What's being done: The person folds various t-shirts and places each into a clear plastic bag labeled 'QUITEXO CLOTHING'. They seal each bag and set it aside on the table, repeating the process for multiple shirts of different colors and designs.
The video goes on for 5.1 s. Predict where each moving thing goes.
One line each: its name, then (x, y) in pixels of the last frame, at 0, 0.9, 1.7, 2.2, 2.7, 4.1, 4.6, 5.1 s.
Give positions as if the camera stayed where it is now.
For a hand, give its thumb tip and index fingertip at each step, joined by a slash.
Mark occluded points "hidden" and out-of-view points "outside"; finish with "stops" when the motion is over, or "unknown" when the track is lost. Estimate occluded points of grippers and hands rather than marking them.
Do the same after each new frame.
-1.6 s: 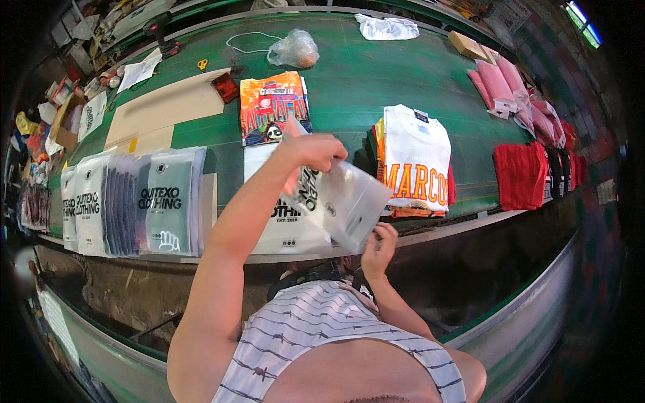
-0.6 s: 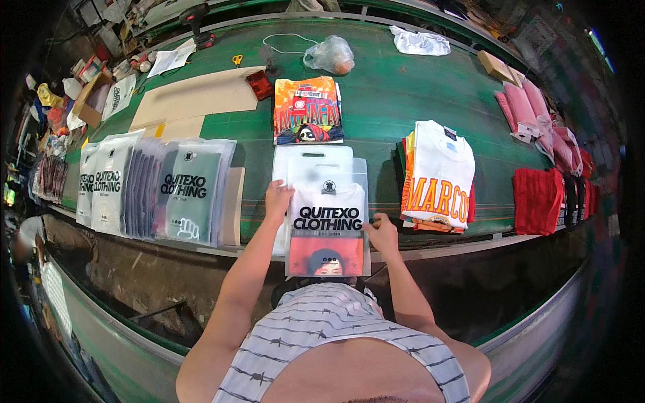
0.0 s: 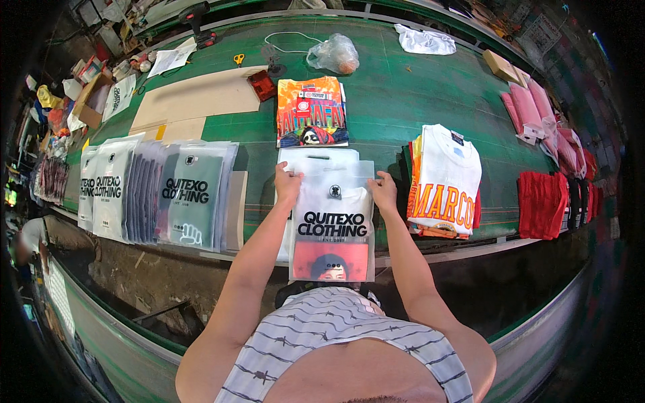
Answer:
QUITEXO bag holding white t-shirt with red portrait print: (333, 220) (332, 220) (330, 220) (332, 219) (333, 218) (333, 221) (263, 206) (174, 196)
left hand: (302, 175)/(286, 163) (304, 177)/(287, 158) (301, 176)/(286, 166) (297, 173)/(283, 166) (298, 174)/(284, 167) (299, 246)/(302, 225) (241, 233)/(243, 215) (168, 212)/(168, 195)
right hand: (369, 180)/(378, 172) (324, 172)/(325, 136) (310, 179)/(302, 160) (347, 178)/(341, 164) (377, 175)/(368, 158) (374, 241)/(376, 228) (322, 228)/(323, 214) (217, 227)/(221, 209)

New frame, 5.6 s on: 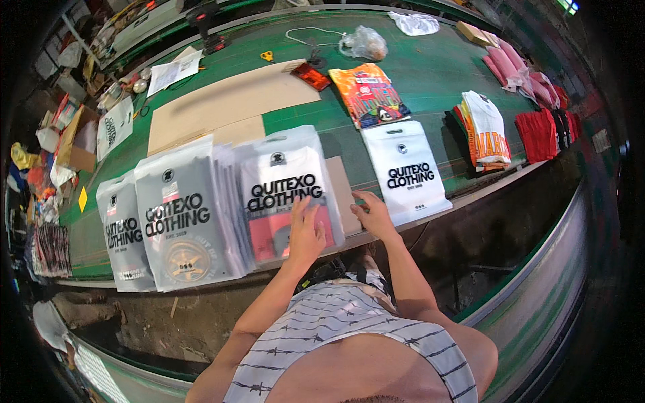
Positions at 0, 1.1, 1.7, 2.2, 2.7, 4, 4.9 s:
folded white MARCOS t-shirt: (488, 129) (485, 130) (481, 148) (491, 182) (475, 132) (484, 131) (484, 131)
empty clear QUITEXO plastic bag: (406, 172) (406, 172) (406, 172) (406, 172) (408, 169) (412, 148) (421, 146)
left hand: (319, 225)/(318, 207) (464, 187)/(462, 182) (472, 129)/(480, 126) (486, 161)/(499, 157) (436, 169)/(424, 163) (393, 185)/(399, 173) (446, 186)/(445, 178)
right hand: (353, 207)/(354, 193) (493, 165)/(492, 156) (498, 174)/(498, 166) (504, 157)/(498, 136) (505, 151)/(512, 144) (439, 165)/(438, 161) (470, 173)/(471, 168)

